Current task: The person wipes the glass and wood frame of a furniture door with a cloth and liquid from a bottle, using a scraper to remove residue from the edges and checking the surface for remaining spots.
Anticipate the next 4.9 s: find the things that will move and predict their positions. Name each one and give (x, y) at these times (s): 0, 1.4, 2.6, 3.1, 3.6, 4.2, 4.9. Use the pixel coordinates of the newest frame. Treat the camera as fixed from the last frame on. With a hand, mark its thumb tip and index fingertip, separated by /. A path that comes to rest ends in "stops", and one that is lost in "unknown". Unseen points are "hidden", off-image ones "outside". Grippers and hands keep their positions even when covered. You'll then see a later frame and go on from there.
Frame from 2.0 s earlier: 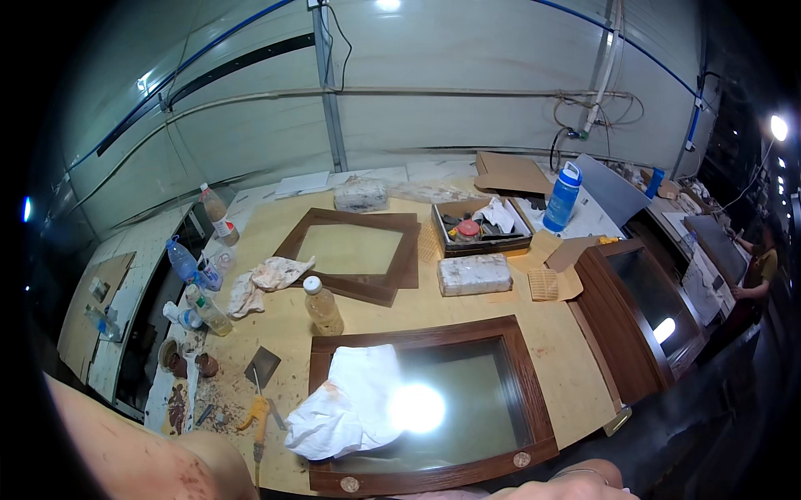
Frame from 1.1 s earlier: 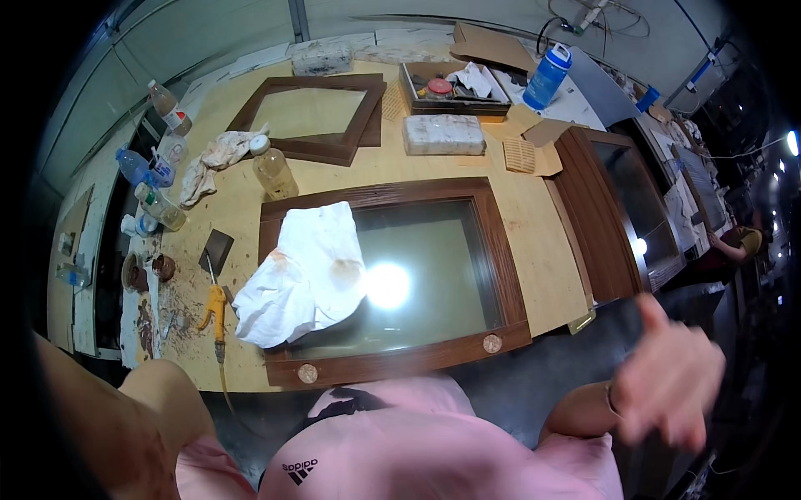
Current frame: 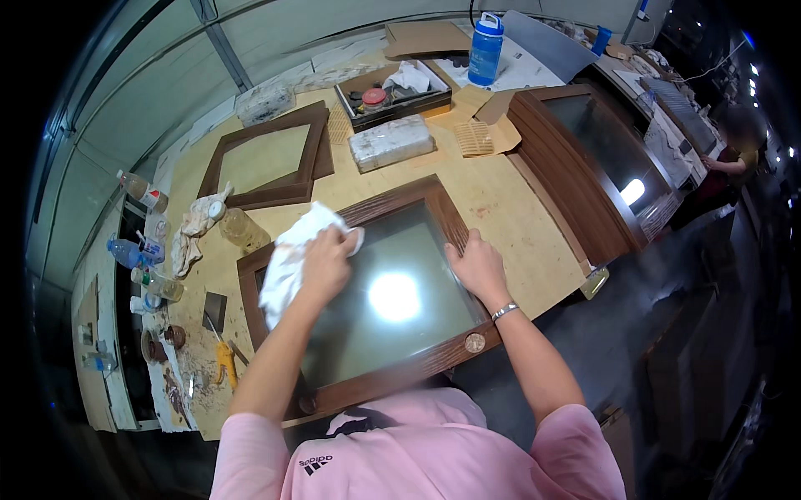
white wiping cloth: (298, 259) (337, 333) (404, 307) (244, 336) (235, 317) (300, 332) (319, 339)
wood-framed glass cabinet door: (369, 297) (372, 295) (366, 295) (371, 300) (367, 300) (369, 299) (353, 301)
left hand: (341, 252)/(356, 235) (370, 368)/(399, 358) (454, 330)/(477, 320) (265, 337)/(276, 313) (256, 297)/(262, 278) (369, 353)/(373, 335) (236, 376)/(209, 354)
right hand: (449, 246)/(470, 245) (453, 243)/(474, 242) (449, 233)/(471, 245) (453, 237)/(479, 247) (455, 245)/(477, 244) (457, 243)/(477, 240) (370, 296)/(359, 257)

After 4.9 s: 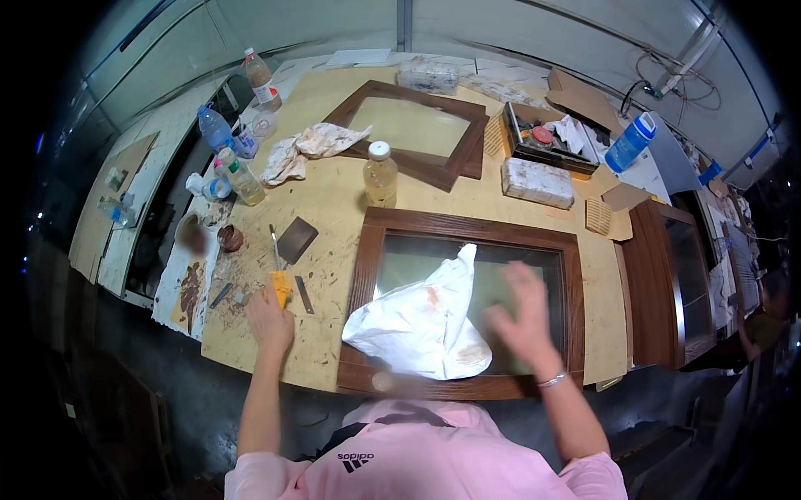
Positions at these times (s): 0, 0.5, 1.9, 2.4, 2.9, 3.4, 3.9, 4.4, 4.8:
white wiping cloth: (422, 325) (462, 306) (536, 311) (484, 335) (486, 330) (375, 288) (414, 298) (526, 240) (544, 301)
yellow air blow gun: (280, 287) (350, 326) (329, 384) (285, 387) (326, 270) (324, 276) (322, 283) stops
left hand: (281, 310)/(267, 276) (347, 349)/(337, 321) (330, 405)/(330, 372) (289, 403)/(286, 377) (328, 276)/(321, 250) (333, 266)/(341, 248) (392, 288)/(396, 267) (525, 223)/(538, 213) (537, 296)/(555, 288)
right hand: (493, 310)/(504, 273) (458, 325)/(454, 306) (521, 326)/(507, 303) (465, 360)/(445, 344) (493, 336)/(488, 310) (558, 300)/(576, 273) (568, 302)/(581, 305) (569, 294)/(565, 308) (581, 297)/(568, 311)

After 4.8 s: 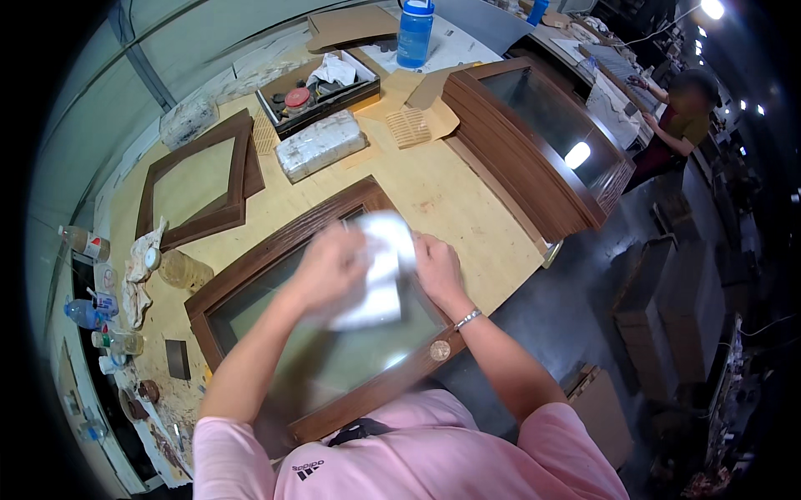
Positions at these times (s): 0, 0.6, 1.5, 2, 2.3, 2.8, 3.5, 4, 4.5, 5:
white wiping cloth: (373, 269) (349, 202) (287, 333) (248, 363) (260, 361) (252, 357) (243, 336) (246, 334) (244, 341) (245, 332)
white-capped bottle of yellowish liquid: (180, 269) (180, 269) (180, 269) (180, 269) (180, 269) (180, 269) (200, 225) (216, 192) (171, 257) (184, 258)
left hand: (361, 271)/(377, 247) (360, 210)/(372, 192) (255, 328)/(252, 315) (208, 384)/(182, 362) (243, 381)/(231, 359) (215, 360)/(214, 345) (191, 320)/(194, 305) (195, 312)/(201, 297) (195, 335)/(199, 318) (201, 316)/(209, 297)
right hand: (414, 234)/(417, 252) (404, 246)/(413, 256) (321, 297)/(321, 264) (279, 329)/(275, 333) (269, 314)/(265, 317) (206, 269)/(208, 251) (201, 269)/(194, 261) (209, 251)/(211, 242) (166, 274)/(170, 262) (267, 210)/(272, 170)

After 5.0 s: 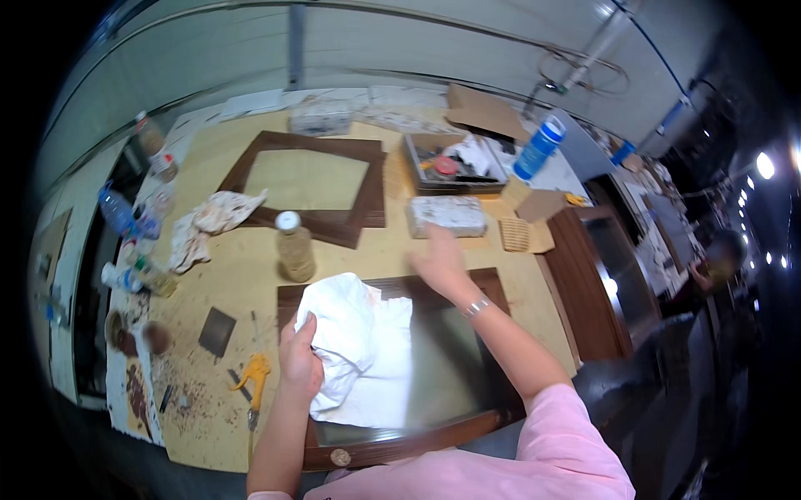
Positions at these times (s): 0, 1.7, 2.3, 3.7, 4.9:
white wiping cloth: (354, 350) (423, 329) (386, 384) (287, 403) (311, 399)
wood-framed glass cabinet door: (398, 369) (414, 356) (415, 354) (403, 363) (412, 362)
left hand: (314, 314)/(326, 301) (467, 349)/(481, 326) (426, 414)/(445, 399) (309, 423)/(329, 410) (316, 400)/(326, 373)
right hand: (411, 255)/(426, 224) (513, 317)/(500, 335) (508, 316)/(496, 334) (488, 327)/(502, 332) (506, 313)/(513, 322)

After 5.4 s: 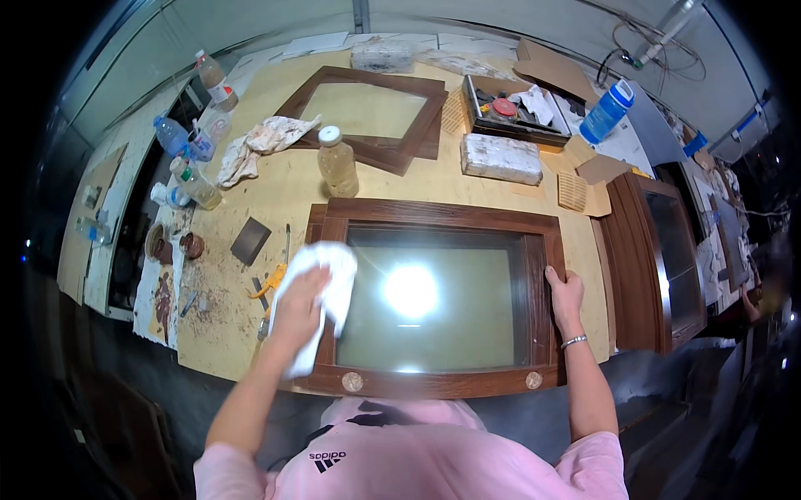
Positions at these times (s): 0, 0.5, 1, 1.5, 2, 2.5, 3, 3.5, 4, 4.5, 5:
white wiping cloth: (313, 304) (305, 357) (324, 360) (288, 377) (445, 365) (417, 376) (444, 375) (288, 374) (281, 344) (232, 239) (248, 302)
wood-framed glass cabinet door: (438, 297) (441, 297) (442, 290) (438, 293) (424, 291) (431, 294) (431, 293) (430, 291) (451, 260) (435, 273) (422, 300)
left hand: (312, 299)/(330, 273) (305, 375)/(321, 356) (364, 392)/(379, 380) (294, 393)/(307, 379) (514, 401)/(537, 385) (458, 406)/(482, 394) (470, 400)/(502, 386) (265, 331)/(268, 316) (280, 293)/(285, 271) (249, 265)/(261, 242) (274, 309)/(282, 290)
right hand: (548, 267)/(553, 277) (549, 266)/(552, 276) (552, 262)/(557, 274) (547, 264)/(554, 274) (540, 263)/(539, 261) (532, 267)/(534, 268) (534, 266)/(532, 269) (546, 273)/(547, 270) (601, 261)/(608, 246) (593, 280)/(598, 270) (552, 313)/(551, 314)

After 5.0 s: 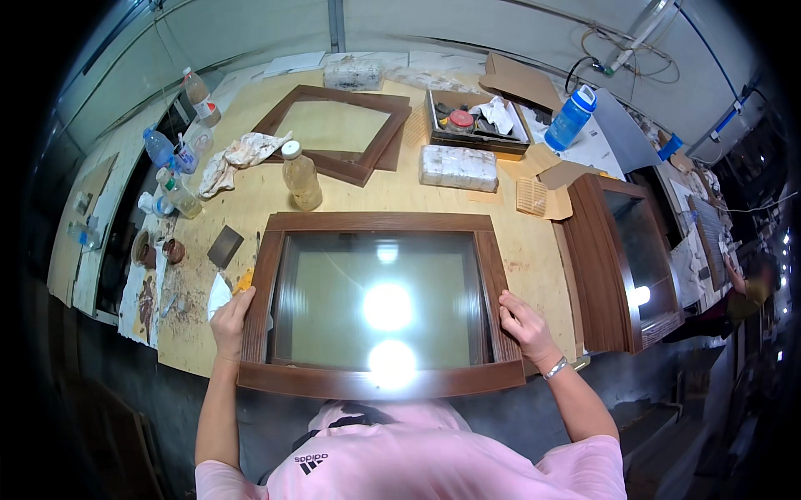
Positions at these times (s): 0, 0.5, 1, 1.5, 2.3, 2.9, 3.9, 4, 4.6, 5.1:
white wiping cloth: (220, 297) (195, 317) (378, 329) (411, 332) (431, 328) (414, 323) (488, 327) (492, 324) (478, 273) (518, 297)
thin metal scraper blade: (228, 297) (228, 297) (228, 297) (228, 297) (230, 296) (229, 287) (343, 234) (356, 230) (358, 242) (350, 314)
left hand: (244, 306)/(250, 288) (155, 305)/(150, 288) (439, 367)/(443, 332) (230, 318)/(222, 312) (239, 299)/(233, 291) (227, 302)/(228, 297) (330, 241)/(338, 234) (340, 237)/(353, 228) (339, 245)/(348, 239) (330, 326)/(335, 321)
right hand: (506, 313)/(505, 313) (501, 316)/(500, 316) (465, 339)/(468, 296) (462, 344)/(462, 332) (465, 347)/(466, 327) (432, 348)/(444, 330) (493, 327)/(500, 327) (496, 315)/(503, 316) (476, 256)/(493, 254) (536, 283)/(533, 275)

